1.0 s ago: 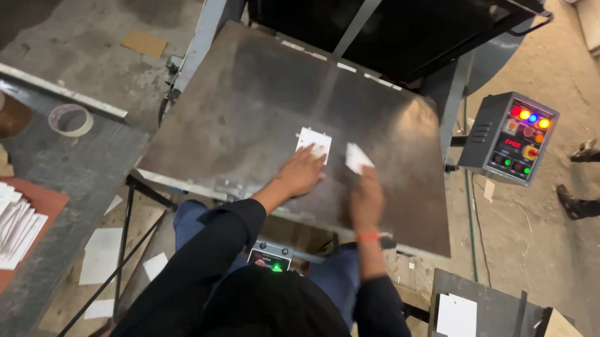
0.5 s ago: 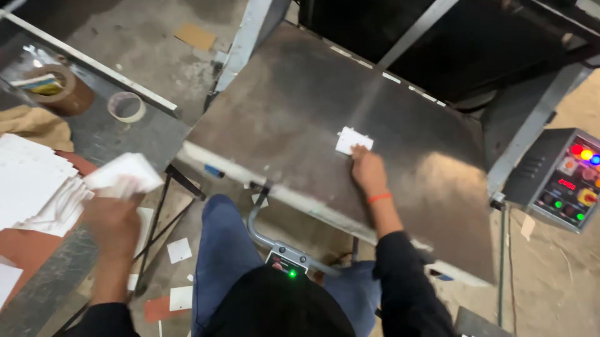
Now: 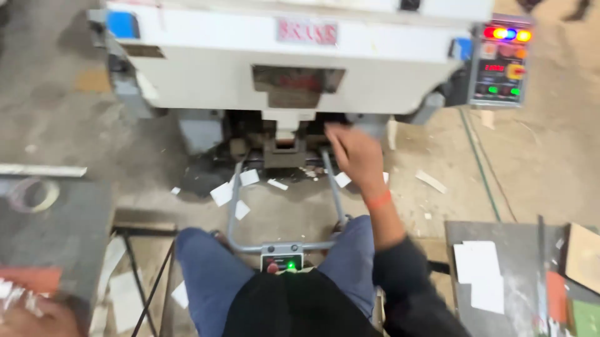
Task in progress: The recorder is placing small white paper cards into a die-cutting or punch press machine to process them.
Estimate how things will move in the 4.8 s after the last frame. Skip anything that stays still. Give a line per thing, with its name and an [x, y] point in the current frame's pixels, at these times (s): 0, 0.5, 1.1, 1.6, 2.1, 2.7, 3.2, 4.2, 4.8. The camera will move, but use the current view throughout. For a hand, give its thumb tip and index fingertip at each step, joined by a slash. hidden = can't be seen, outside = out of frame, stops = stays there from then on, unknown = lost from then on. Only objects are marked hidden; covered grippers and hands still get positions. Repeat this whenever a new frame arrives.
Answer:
small white paper card: hidden hidden hidden [276, 142] [5, 263] hidden hidden hidden hidden
small white paper card: hidden [457, 260] [463, 263] [295, 147] [285, 108] hidden hidden [282, 152] outside
small white paper card: hidden hidden hidden hidden hidden [470, 249] [470, 251] [300, 155] [270, 80]
left hand: [58, 296]/[51, 289] [250, 254]/[248, 254] [250, 239]/[248, 236] [298, 187]/[285, 157] [36, 283]/[23, 276] [229, 261]/[228, 253] [248, 229]/[248, 229] [297, 202]/[285, 161] outside
right hand: [343, 132]/[345, 121] [452, 264]/[465, 271] [480, 266]/[479, 259] [310, 165]/[303, 153] [278, 121]/[287, 110] [379, 196]/[382, 193] [465, 254]/[474, 254] [309, 167]/[302, 150] [282, 88]/[282, 79]

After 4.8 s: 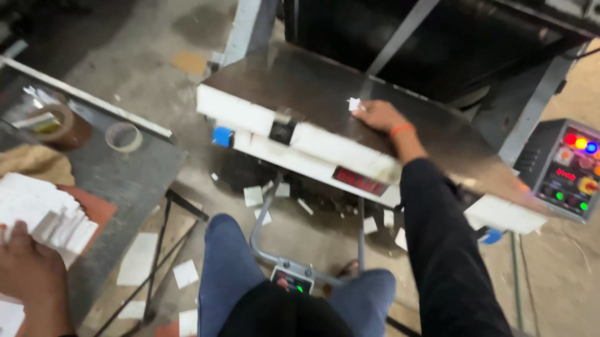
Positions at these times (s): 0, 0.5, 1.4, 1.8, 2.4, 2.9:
small white paper card: [356, 106] hidden hidden [350, 158] [61, 210] hidden
small white paper card: hidden outside outside [410, 193] [357, 139] hidden
left hand: [38, 251]/[31, 236] [214, 235]/[207, 226] [289, 230]/[282, 232] [358, 193]/[359, 175] [78, 234]/[73, 221] [139, 242]/[132, 231]
right hand: [361, 114]/[364, 105] [445, 249]/[449, 240] outside [414, 221]/[416, 200] [353, 148]/[359, 143] [401, 215]/[400, 206]

